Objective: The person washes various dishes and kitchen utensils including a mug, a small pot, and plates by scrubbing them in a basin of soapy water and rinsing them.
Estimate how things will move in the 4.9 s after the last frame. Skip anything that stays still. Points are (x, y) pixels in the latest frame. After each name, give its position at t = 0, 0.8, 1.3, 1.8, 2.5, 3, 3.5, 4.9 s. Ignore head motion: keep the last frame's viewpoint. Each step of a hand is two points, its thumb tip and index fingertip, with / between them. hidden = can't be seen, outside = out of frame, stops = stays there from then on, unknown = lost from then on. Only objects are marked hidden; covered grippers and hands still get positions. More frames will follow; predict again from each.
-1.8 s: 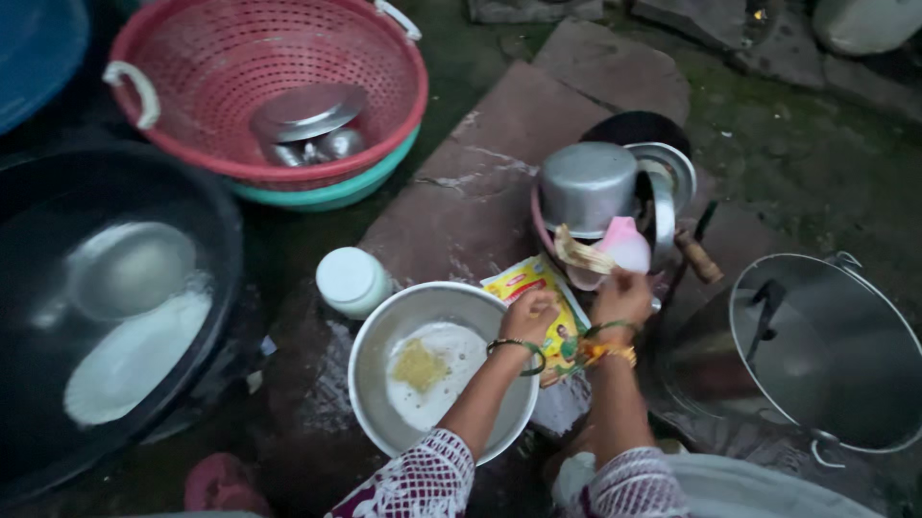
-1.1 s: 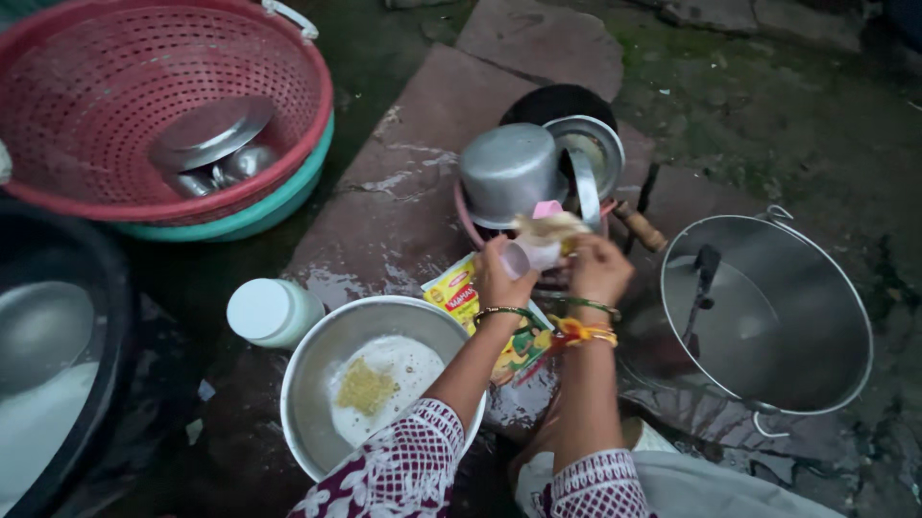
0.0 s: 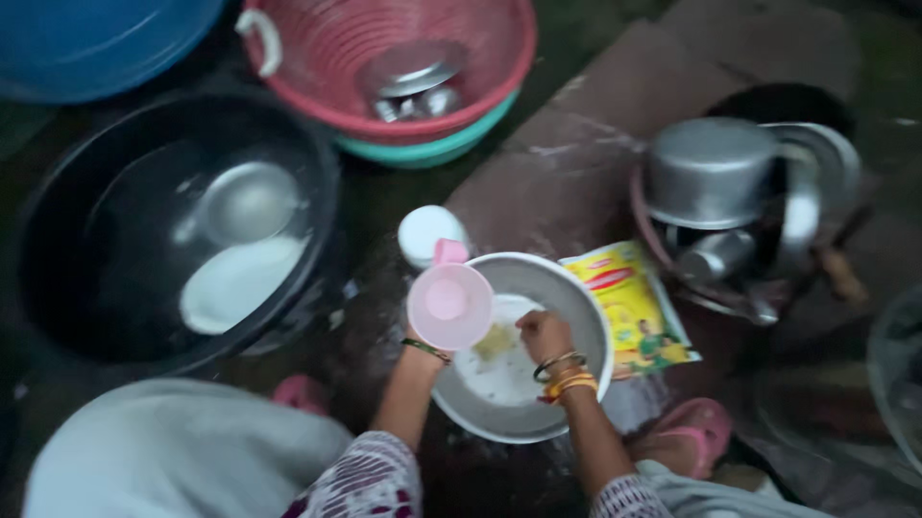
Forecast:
pink plastic mug: (449, 302) (498, 351) (496, 315) (484, 319) (480, 325) (486, 328) (493, 332) (510, 359)
yellow scrubber: (496, 341) hidden hidden hidden hidden hidden hidden (518, 295)
left hand: (430, 285)/(447, 276) (485, 324)/(468, 317) (489, 304)/(501, 305) (466, 308)/(504, 306) (469, 323)/(506, 331) (482, 336)/(516, 327) (508, 360)/(512, 355) (514, 363)/(521, 337)
right hand: (525, 327)/(518, 323) (507, 388)/(504, 370) (484, 360)/(481, 339) (498, 357)/(495, 337) (477, 357)/(478, 338) (529, 317)/(507, 310) (533, 322)/(517, 333) (516, 291)/(504, 303)

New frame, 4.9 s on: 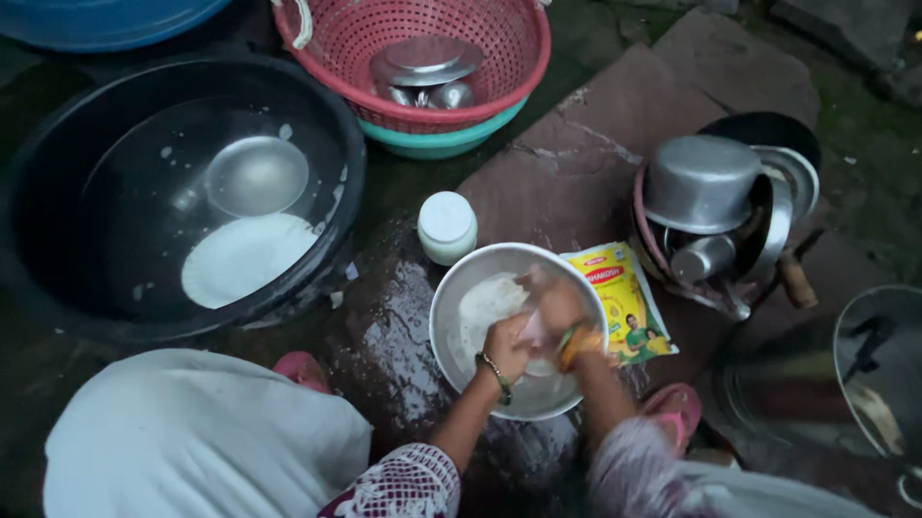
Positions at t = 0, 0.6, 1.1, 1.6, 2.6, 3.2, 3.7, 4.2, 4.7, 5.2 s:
pink plastic mug: (536, 334) (553, 320) (514, 275) (506, 325) (499, 296) (331, 231) (308, 161) stops
yellow scrubber: (537, 281) (557, 274) (548, 296) (521, 314) (537, 343) hidden hidden (540, 333) (540, 333) hidden
steel tumbler: (703, 259) (703, 259) (703, 259) (703, 259) (703, 259) (703, 259) (703, 259) (718, 250) (691, 239) (503, 279)
left hand: (532, 342)/(541, 318) (531, 317)/(538, 299) (511, 297)/(502, 290) (517, 310)/(518, 292) (496, 321)/(500, 319) (299, 236)/(279, 236) (433, 254)/(420, 215) (629, 296)/(621, 276) (649, 293)/(640, 231) (514, 306)/(475, 278)
right hand: (538, 276)/(522, 288) (550, 246)/(515, 257) (538, 297)/(543, 281) (525, 295)/(528, 293) (534, 339)/(540, 335) (375, 251)/(364, 211) (477, 265)/(480, 236) (682, 246)/(742, 263) (654, 253)/(650, 252) (496, 359)/(496, 338)

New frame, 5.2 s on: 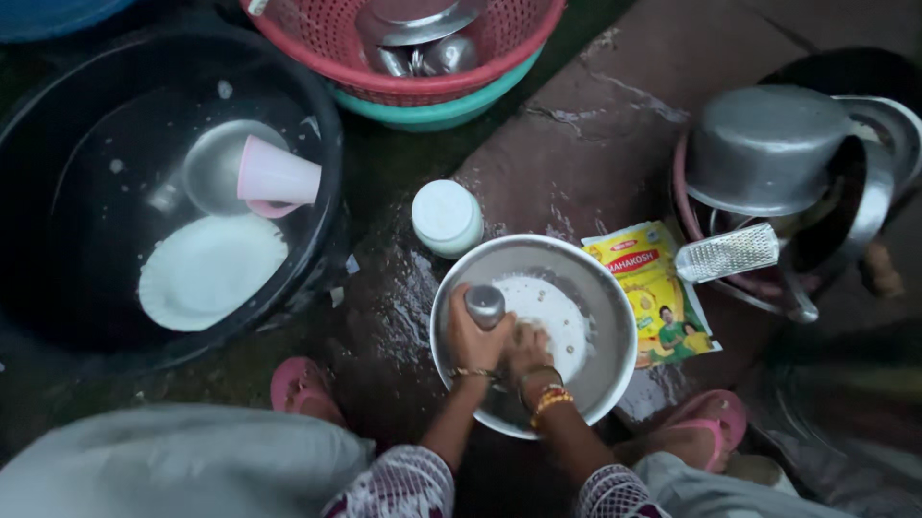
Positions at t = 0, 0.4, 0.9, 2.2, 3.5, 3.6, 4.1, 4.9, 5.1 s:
yellow scrubber: hidden hidden hidden hidden hidden hidden hidden (542, 309) (559, 326)
steel tumbler: (484, 305) (484, 279) (530, 321) (519, 390) (495, 336) (494, 336) (484, 370) (513, 356) (501, 410)
left hand: (514, 314)/(469, 283) (509, 283)/(469, 274) (512, 303)/(544, 293) (510, 331)/(557, 326) (486, 307)/(513, 313) (486, 310)/(512, 314) (480, 340)/(481, 336) (518, 331)/(524, 314) (500, 307)/(508, 313)
right hand: (503, 361)/(504, 337) (538, 332)/(547, 320) (535, 313)/(531, 313) (518, 342)/(525, 318) (536, 306)/(522, 313) (533, 305)/(524, 317) (512, 388)/(518, 354) (512, 364)/(527, 282) (502, 385)/(519, 313)

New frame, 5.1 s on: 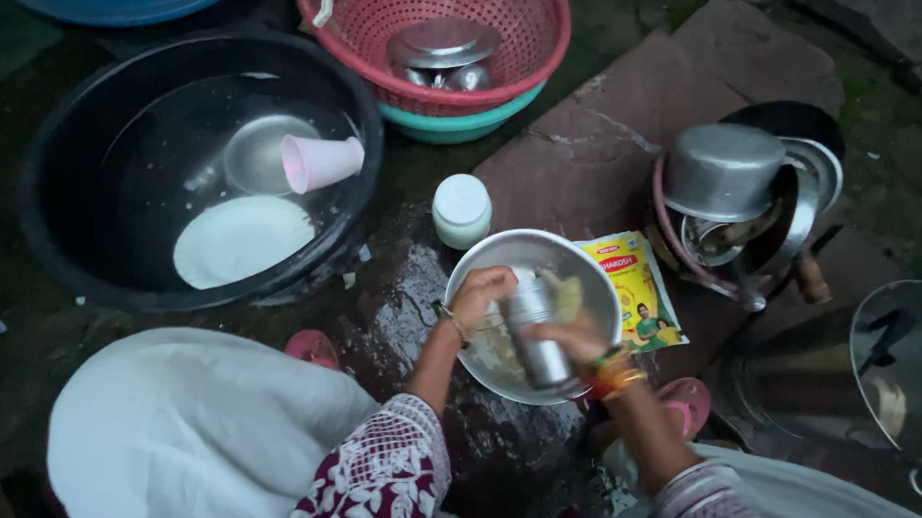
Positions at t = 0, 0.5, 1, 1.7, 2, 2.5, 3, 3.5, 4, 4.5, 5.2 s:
yellow scrubber: (565, 296) (560, 297) (559, 295) (566, 313) hidden hidden hidden (535, 339) (508, 336) (516, 307) (515, 311)
steel tumbler: (534, 331) (524, 325) (543, 337) (507, 299) (454, 260) (344, 215) (353, 217) hidden hidden hidden hidden
flat metal grater: (558, 307) (558, 307) (558, 307) (558, 307) (558, 307) (558, 307) (558, 307) (547, 296) (535, 298) (498, 319) (498, 331)
left hand: (513, 280)/(519, 287) (508, 251)/(504, 286) (543, 272)/(517, 296) (547, 303)/(531, 319) (401, 235)/(409, 263) (311, 216)/(309, 232) (337, 209)/(325, 206) (513, 318)/(512, 298) (472, 328)/(470, 321) (480, 352)/(479, 353) (482, 366)/(478, 364)
right hand: (520, 337)/(530, 285) (520, 327)/(511, 314) (520, 332)/(526, 321) (516, 321)/(548, 303) (474, 313)/(507, 268) (363, 246)/(350, 193) (401, 242)/(387, 202) (552, 339)/(553, 290) (519, 348)/(513, 321) (527, 321)/(525, 297) (518, 324)/(516, 309)

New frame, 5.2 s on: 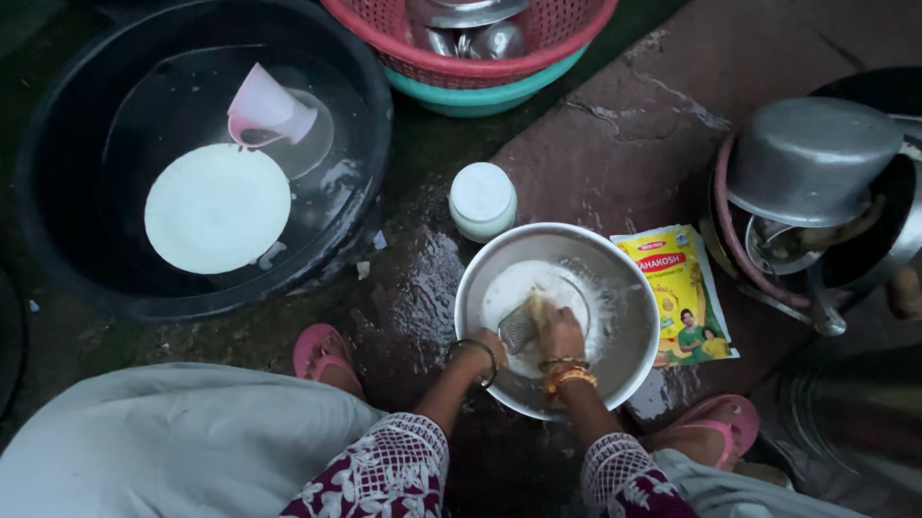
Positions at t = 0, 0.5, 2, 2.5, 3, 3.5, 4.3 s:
yellow scrubber: (540, 309) (537, 323) (542, 308) (549, 312) (559, 318) stops
flat metal grater: (520, 328) (520, 312) (515, 323) (386, 173) (219, 209) (219, 209) hidden
rimmed steel plate: (889, 230) (889, 230) (889, 230) (889, 230) (889, 230) (889, 230) outside
left hand: (503, 360)/(500, 356) (502, 353)/(494, 347) (499, 335)/(494, 336) (410, 229)/(416, 227) (351, 211)/(348, 214) (551, 285)/(554, 262) (605, 308)/(611, 301)
right hand: (544, 321)/(542, 304) (526, 341)/(515, 335) (536, 325)/(537, 310) (513, 278)/(528, 251) (442, 264)/(440, 235) (581, 282)/(591, 255) (890, 272)/outside

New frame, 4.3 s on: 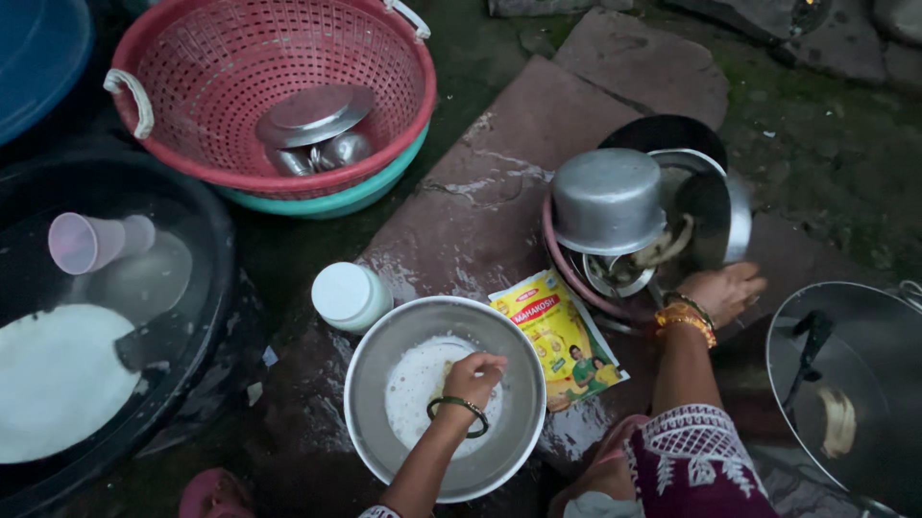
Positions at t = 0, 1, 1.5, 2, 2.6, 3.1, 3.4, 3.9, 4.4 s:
yellow scrubber: (445, 377) (445, 377) (460, 401) (434, 329) (440, 345) (445, 361) (352, 413) (506, 340) (469, 398)
rimmed steel plate: (709, 223) (289, 451) (359, 394) (363, 427) (349, 461) (339, 450) (367, 436) (394, 407) (330, 376)
left hand: (499, 369)/(504, 360) (425, 392)/(413, 367) (357, 347)/(377, 374) (378, 355)/(398, 378) (358, 368)/(386, 357) (348, 362)/(380, 351) (361, 362)/(389, 355) (363, 368)/(377, 371) (368, 380)/(358, 337)
right hand: (717, 276)/(740, 272) (482, 318)/(472, 339) (452, 417)/(448, 398) (414, 331)/(412, 305) (397, 329)/(397, 310) (446, 360)/(453, 317) (351, 420)/(347, 379) (513, 321)/(509, 324) (450, 412)/(437, 394)

